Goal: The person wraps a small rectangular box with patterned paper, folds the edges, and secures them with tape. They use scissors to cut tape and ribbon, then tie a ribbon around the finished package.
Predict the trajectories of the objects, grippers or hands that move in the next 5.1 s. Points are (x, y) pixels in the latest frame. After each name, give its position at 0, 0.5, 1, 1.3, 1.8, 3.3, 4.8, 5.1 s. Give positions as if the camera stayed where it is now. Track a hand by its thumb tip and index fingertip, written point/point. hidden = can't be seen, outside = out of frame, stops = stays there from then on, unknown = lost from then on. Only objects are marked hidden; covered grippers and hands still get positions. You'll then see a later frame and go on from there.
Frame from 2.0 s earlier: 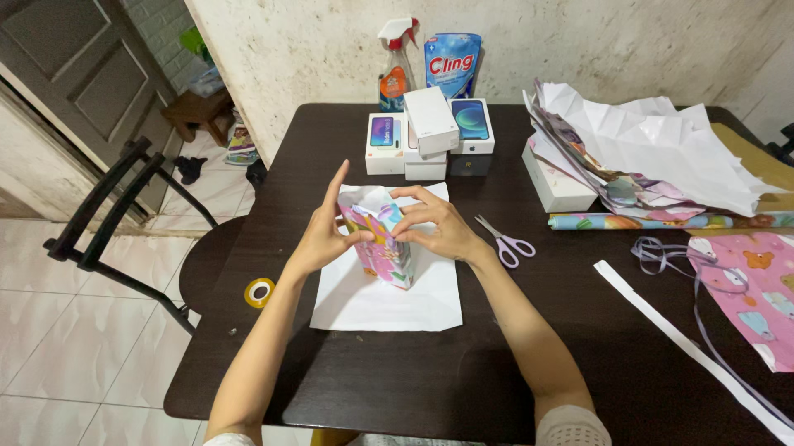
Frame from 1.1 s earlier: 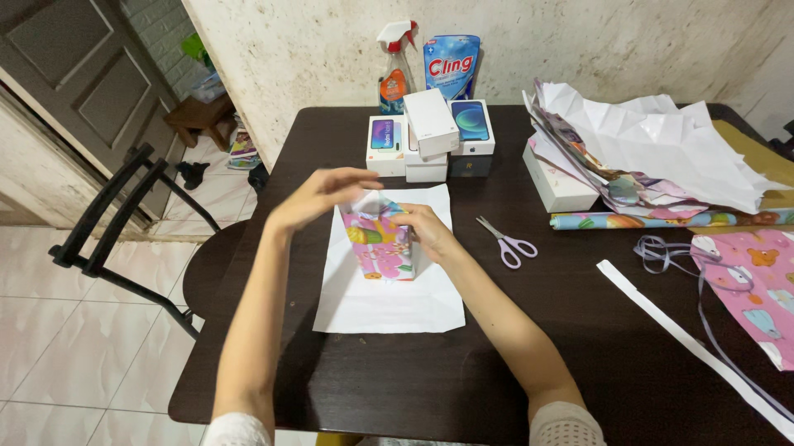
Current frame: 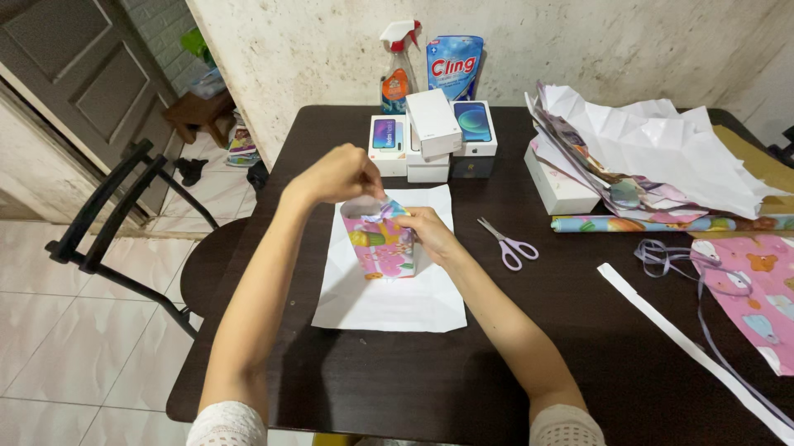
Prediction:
left hand: (373, 196)/(379, 191) (340, 223)/(340, 222) (357, 232)/(351, 217) (364, 231)/(361, 220) (359, 213)/(357, 193) (353, 217)/(346, 196) (358, 234)/(356, 221) (358, 223)/(364, 221)
right hand: (395, 219)/(390, 225) (394, 214)/(384, 216) (397, 212)/(389, 216) (395, 215)/(386, 216) (397, 216)/(387, 216) (347, 210)/(363, 203) (401, 229)/(402, 222) (405, 217)/(402, 216)

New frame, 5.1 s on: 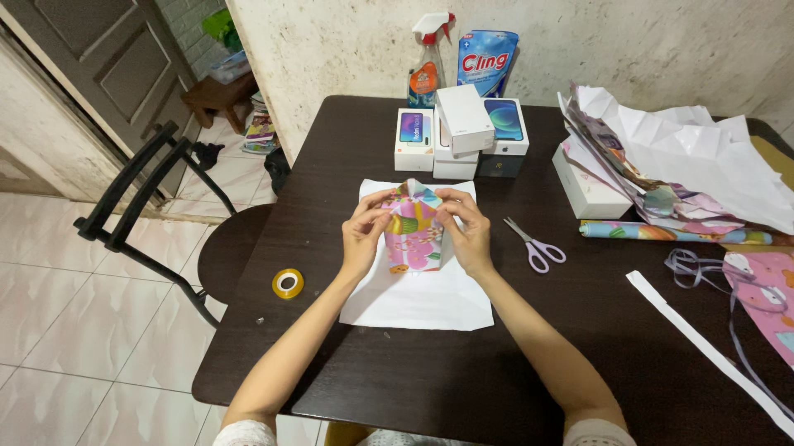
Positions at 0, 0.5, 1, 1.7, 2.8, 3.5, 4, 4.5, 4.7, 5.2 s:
left hand: (390, 216)/(396, 215) (396, 212)/(397, 214) (393, 209)/(396, 207) (396, 211)/(398, 211) (396, 212)/(396, 212) (405, 218)/(408, 215) (402, 215)/(409, 205) (399, 231)/(410, 210) (399, 228)/(412, 208) (399, 226)/(404, 202)
right hand: (438, 213)/(436, 212) (433, 212)/(435, 211) (453, 185)/(447, 184) (429, 202)/(429, 196) (435, 219)/(434, 215) (423, 215)/(424, 212) (420, 238)/(412, 207) (422, 228)/(412, 209) stops

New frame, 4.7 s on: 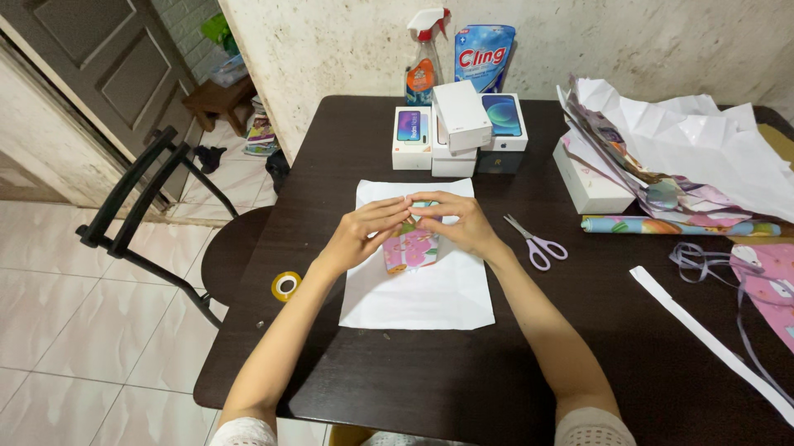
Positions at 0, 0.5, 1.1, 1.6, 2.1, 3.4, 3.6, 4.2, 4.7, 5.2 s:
box wrapped in pink patterned paper: (409, 242) (410, 241) (407, 238) (409, 237) (410, 236) (404, 235) (404, 235) (412, 222) (416, 252) (423, 243)
yellow tape roll: (285, 286) (285, 286) (285, 286) (285, 286) (285, 286) (298, 276) (315, 275) (368, 253) (371, 259) (367, 254)
left hand: (397, 230)/(410, 209) (397, 227)/(401, 204) (405, 226)/(397, 194) (392, 234)/(388, 184) (292, 203)/(298, 189) (308, 286)/(302, 262) (321, 294)/(315, 253) (371, 275)/(371, 235) (373, 282)/(373, 240) (368, 275)/(357, 226)
right hand: (422, 226)/(412, 211) (418, 228)/(410, 216) (418, 228)/(410, 212) (415, 227)/(412, 208) (415, 225)/(413, 209) (411, 225)/(409, 210) (410, 225)/(409, 210) (423, 203)/(428, 187) (448, 220)/(450, 219) (373, 273)/(367, 246)

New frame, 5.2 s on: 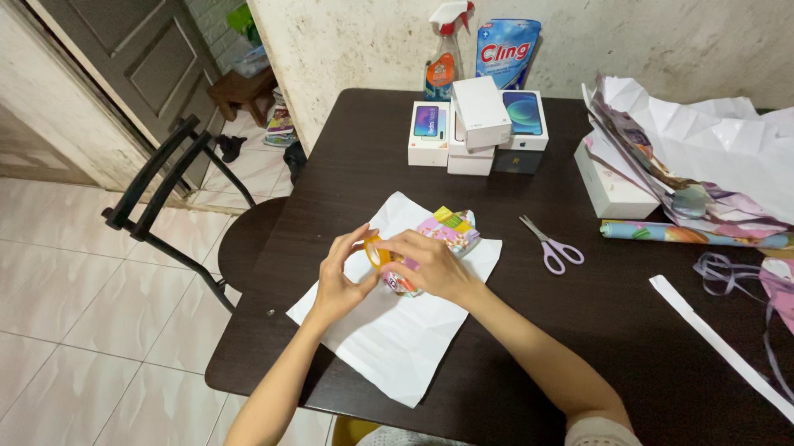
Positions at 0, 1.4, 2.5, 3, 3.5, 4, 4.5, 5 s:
left hand: (377, 271)/(368, 222) (380, 270)/(370, 229) (379, 269)/(366, 230) (376, 270)/(367, 234) (377, 272)/(366, 235) (376, 276)/(367, 237) (379, 273)/(369, 234) (378, 280)/(377, 244)
right hand: (382, 270)/(377, 243) (392, 252)/(387, 246) (390, 253)/(387, 247) (391, 248)/(391, 245) (387, 250)/(388, 246) (384, 262)/(384, 256) (389, 258)/(383, 247) (396, 250)/(398, 249)

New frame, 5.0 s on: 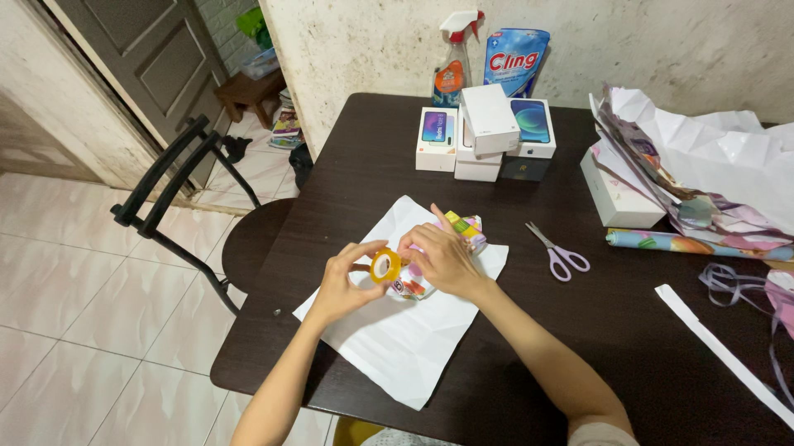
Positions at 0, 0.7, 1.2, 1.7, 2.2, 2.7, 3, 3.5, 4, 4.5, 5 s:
yellow tape roll: (385, 266) (387, 258) (411, 226) (434, 196) (452, 218) (453, 220) (460, 234) (467, 242) (466, 242) (466, 241) (472, 232)
lilac-handled scissors: (558, 253) (558, 253) (558, 253) (558, 253) (556, 247) (531, 234) (532, 246) (538, 250) (539, 250) (548, 228) (596, 243)
left hand: (387, 283)/(388, 247) (383, 262)/(397, 246) (466, 184)/(471, 169) (433, 197)/(440, 179) (447, 214)/(460, 196) (446, 215)/(462, 200) (456, 226)/(474, 215) (464, 239)/(482, 228) (462, 240)/(477, 230) (462, 239)/(479, 228) (468, 238)/(481, 216)
right hand: (406, 254)/(409, 253) (470, 223)/(463, 203) outside/(295, 422) (556, 236)/(572, 219) (549, 255)/(569, 255) (526, 270)/(536, 251) (517, 283)/(528, 260) (519, 282)/(527, 265) (522, 279)/(526, 265) (534, 251)/(542, 248) (528, 240)/(535, 226)

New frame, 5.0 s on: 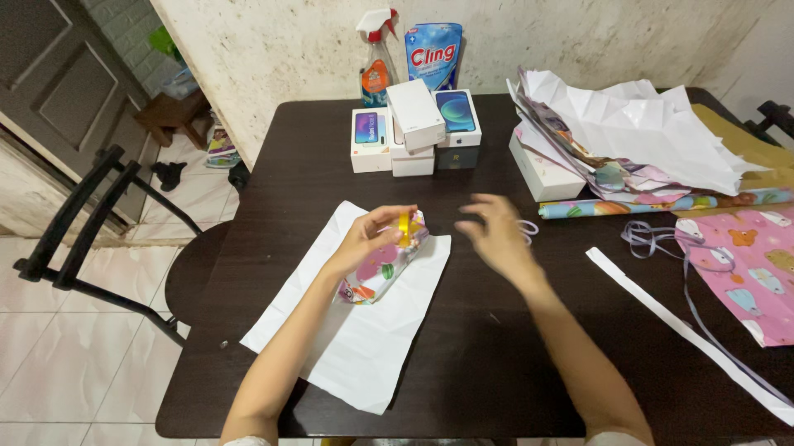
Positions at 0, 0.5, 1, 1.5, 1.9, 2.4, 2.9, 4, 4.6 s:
box wrapped in pink patterned paper: (382, 261) (382, 261) (382, 261) (382, 261) (380, 257) (369, 259) (356, 257) (368, 251) (372, 254)
yellow tape roll: (404, 228) (392, 208) (397, 212) (422, 210) (433, 228) (418, 222) (394, 232) (391, 261) (389, 251)
left hand: (402, 234)/(412, 211) (392, 218)/(394, 193) (394, 221)/(397, 199) (382, 207)/(366, 170) (400, 236)/(402, 214) (383, 232)/(385, 209) (356, 227)/(347, 206) (358, 218)/(368, 206) (369, 235)/(375, 212)
right hand: (461, 227)/(466, 212) (392, 227)/(399, 215) (388, 223)/(395, 197) (420, 199)/(416, 192) (435, 207)/(434, 213) (429, 206)/(422, 209) (405, 221)/(397, 215) (402, 265)/(397, 241) (401, 248)/(398, 230)

